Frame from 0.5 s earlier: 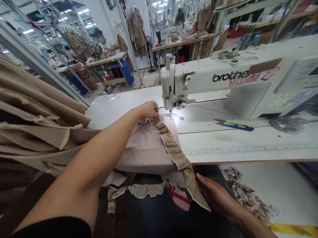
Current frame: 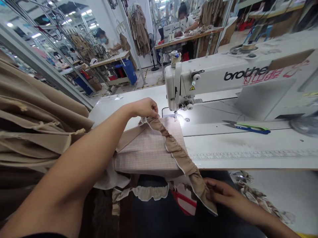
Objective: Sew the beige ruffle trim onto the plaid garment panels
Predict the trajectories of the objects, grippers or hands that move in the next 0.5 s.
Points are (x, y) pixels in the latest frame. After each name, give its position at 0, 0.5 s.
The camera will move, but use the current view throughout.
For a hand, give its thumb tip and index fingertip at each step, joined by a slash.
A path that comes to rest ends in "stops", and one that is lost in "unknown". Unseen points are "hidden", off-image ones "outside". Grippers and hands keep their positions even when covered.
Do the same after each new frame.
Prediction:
left hand: (159, 119)/(157, 116) (152, 118)/(151, 115)
right hand: (205, 194)/(193, 185) (213, 204)/(205, 193)

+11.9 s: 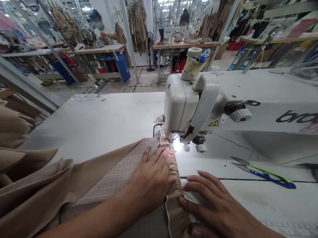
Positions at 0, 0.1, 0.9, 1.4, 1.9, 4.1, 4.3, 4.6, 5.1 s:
beige ruffle trim strip: (174, 185) (174, 185) (169, 174) (173, 206) (174, 196) (174, 201) (173, 195) (173, 188) (174, 181)
beige plaid garment panel: (122, 185) (122, 185) (119, 178) (125, 197) (123, 200) (121, 195) (121, 195) (121, 180) (123, 173)
left hand: (176, 175)/(172, 155) (176, 175)/(172, 155) (165, 171)/(166, 153) (126, 210)/(126, 191) (109, 229)/(100, 204) unknown
right hand: (190, 229)/(177, 202) (190, 226)/(177, 201) (183, 207)/(173, 188) outside outside (185, 207)/(175, 182) (183, 203)/(175, 184) (183, 200)/(172, 180) (181, 182)/(174, 167)

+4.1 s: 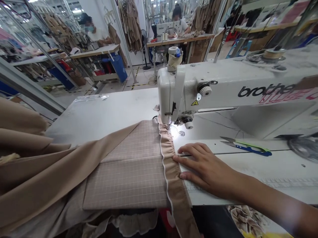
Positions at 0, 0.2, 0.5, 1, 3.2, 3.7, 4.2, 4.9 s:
beige ruffle trim strip: (172, 172) (170, 166) (170, 163) (172, 158) (173, 178) (172, 180) (168, 160) (169, 157)
beige plaid garment panel: (129, 172) (129, 172) (128, 162) (129, 155) (124, 175) (124, 169) (124, 169) (129, 148)
right hand: (180, 174)/(172, 159) (179, 172)/(172, 161) (179, 170)/(170, 157) (177, 158)/(171, 148) (173, 155)/(162, 140) (189, 193)/(176, 173) (181, 186)/(171, 170) (181, 169)/(171, 158)

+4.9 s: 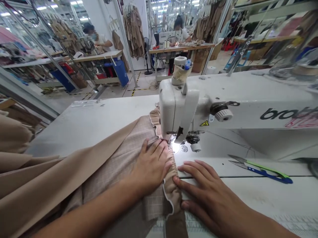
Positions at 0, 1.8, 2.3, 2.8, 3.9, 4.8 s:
beige ruffle trim strip: (171, 180) hidden (176, 207) (173, 189) (172, 178) (173, 177)
beige plaid garment panel: (124, 169) (119, 185) (119, 185) (119, 185) (124, 172) (123, 166)
right hand: (185, 198)/(174, 181) (216, 228)/(198, 197) (196, 201)/(177, 188) (191, 211)/(175, 195) (184, 183)/(173, 173) (181, 180)/(171, 170)

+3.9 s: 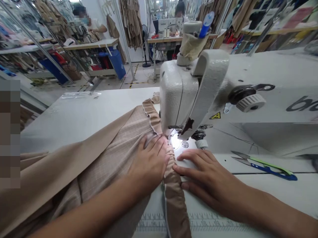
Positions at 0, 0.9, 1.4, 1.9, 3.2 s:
beige plaid garment panel: (119, 169) (118, 162) (117, 161) stops
left hand: (167, 153)/(167, 141) (173, 165)/(174, 150) (174, 158)/(171, 145) (175, 164)/(171, 147) (175, 159)/(170, 143)
right hand: (184, 181)/(172, 170) (181, 177)/(170, 166) (176, 163)/(169, 152) (177, 163)/(167, 150) (178, 156)/(168, 146)

